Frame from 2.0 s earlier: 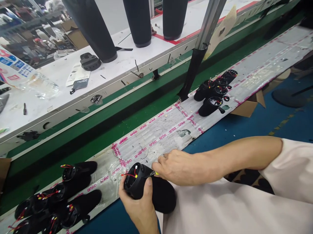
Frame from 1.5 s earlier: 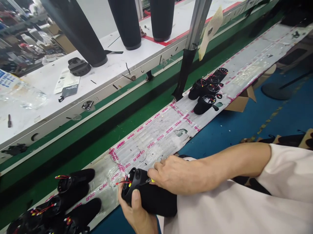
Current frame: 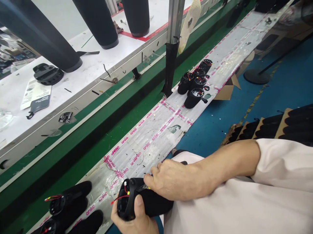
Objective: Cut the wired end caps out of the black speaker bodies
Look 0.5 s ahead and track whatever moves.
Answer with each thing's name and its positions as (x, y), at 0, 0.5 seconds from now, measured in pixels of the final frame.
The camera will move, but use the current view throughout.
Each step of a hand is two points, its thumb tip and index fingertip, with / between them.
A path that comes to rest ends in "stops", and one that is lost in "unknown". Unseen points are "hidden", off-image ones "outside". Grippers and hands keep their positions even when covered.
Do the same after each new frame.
yellow and black utility knife: (148, 187) (154, 170)
left hand: (136, 193)/(118, 200) (110, 213)/(123, 187)
right hand: (156, 182)/(153, 183) (149, 185)/(146, 170)

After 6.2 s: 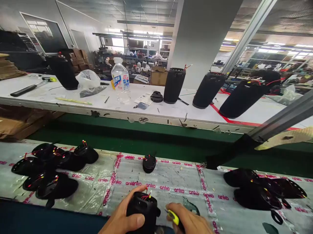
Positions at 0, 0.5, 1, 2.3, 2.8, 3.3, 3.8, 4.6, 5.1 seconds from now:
yellow and black utility knife: (197, 211) (164, 228) (166, 231) outside (167, 228) (165, 225) outside outside outside
black speaker body with wires: (143, 215) (141, 222) (143, 226) outside (136, 232) (138, 233) outside outside outside
left hand: (140, 215)/(146, 187) (140, 228)/(142, 191) (145, 231)/(143, 192) outside/(144, 200) (135, 230)/(137, 195) (132, 230)/(140, 197) outside/(149, 218) outside/(147, 206) outside/(144, 203)

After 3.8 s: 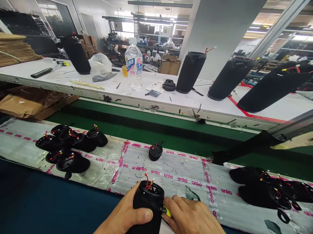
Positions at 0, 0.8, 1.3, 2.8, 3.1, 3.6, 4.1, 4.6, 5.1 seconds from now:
black speaker body with wires: (147, 208) (148, 210) (148, 212) (144, 216) (146, 215) (146, 215) (144, 214) (147, 213) (148, 212)
left hand: (151, 213)/(156, 196) (155, 215)/(155, 186) (153, 211)/(152, 183) (149, 214)/(153, 195) (153, 218)/(153, 186) (147, 209)/(155, 186) (148, 211)/(154, 187) (153, 214)/(150, 181) (155, 210)/(150, 181)
right hand: (163, 211)/(166, 209) (167, 212)/(168, 210) (167, 211)/(168, 212) (165, 211)/(168, 213) (164, 212)/(167, 213) (166, 208)/(167, 209) (166, 211)/(167, 211) (167, 213)/(171, 214) (173, 213)/(172, 214)

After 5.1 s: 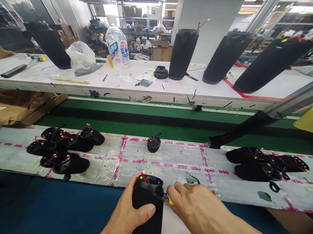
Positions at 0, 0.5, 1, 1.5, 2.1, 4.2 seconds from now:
yellow and black utility knife: (169, 200) (163, 194) (172, 182) (155, 196) (152, 200) (182, 182)
black speaker body with wires: (148, 204) (144, 201) (138, 199) (134, 198) (131, 202) (155, 190)
left hand: (154, 202)/(148, 174) (143, 193)/(146, 172) (133, 187)/(143, 173) (138, 190)/(131, 170) (138, 193)/(125, 174) unknown
right hand: (174, 201)/(172, 202) (162, 196)/(165, 193) (169, 184)/(167, 187) (154, 197)/(154, 196) (147, 198)/(154, 202) (170, 173)/(172, 175)

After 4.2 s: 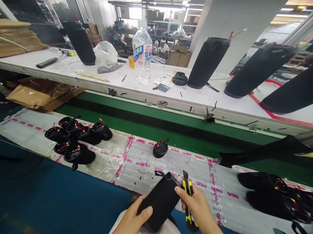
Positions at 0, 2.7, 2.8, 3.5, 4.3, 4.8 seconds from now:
yellow and black utility knife: (188, 198) hidden (163, 209) (157, 213) hidden hidden
black speaker body with wires: (160, 201) (176, 151) stops
black speaker body with wires: (80, 155) (143, 206) (143, 208) (137, 211) (131, 208) (138, 199)

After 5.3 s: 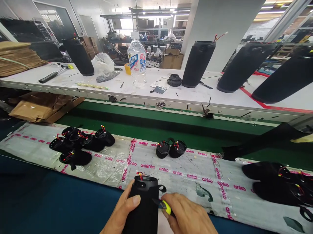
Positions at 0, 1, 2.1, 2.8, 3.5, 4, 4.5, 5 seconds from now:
yellow and black utility knife: hidden (169, 204) (168, 204) (168, 211) (169, 202) (166, 205) (167, 205) (168, 206)
black speaker body with wires: (143, 205) (147, 209) (151, 208) (149, 211) (148, 208) (150, 208) stops
left hand: (138, 191)/(145, 177) (151, 202)/(151, 177) (156, 200)/(154, 179) (156, 211)/(145, 180) (153, 201)/(150, 179) (158, 204)/(146, 177) stops

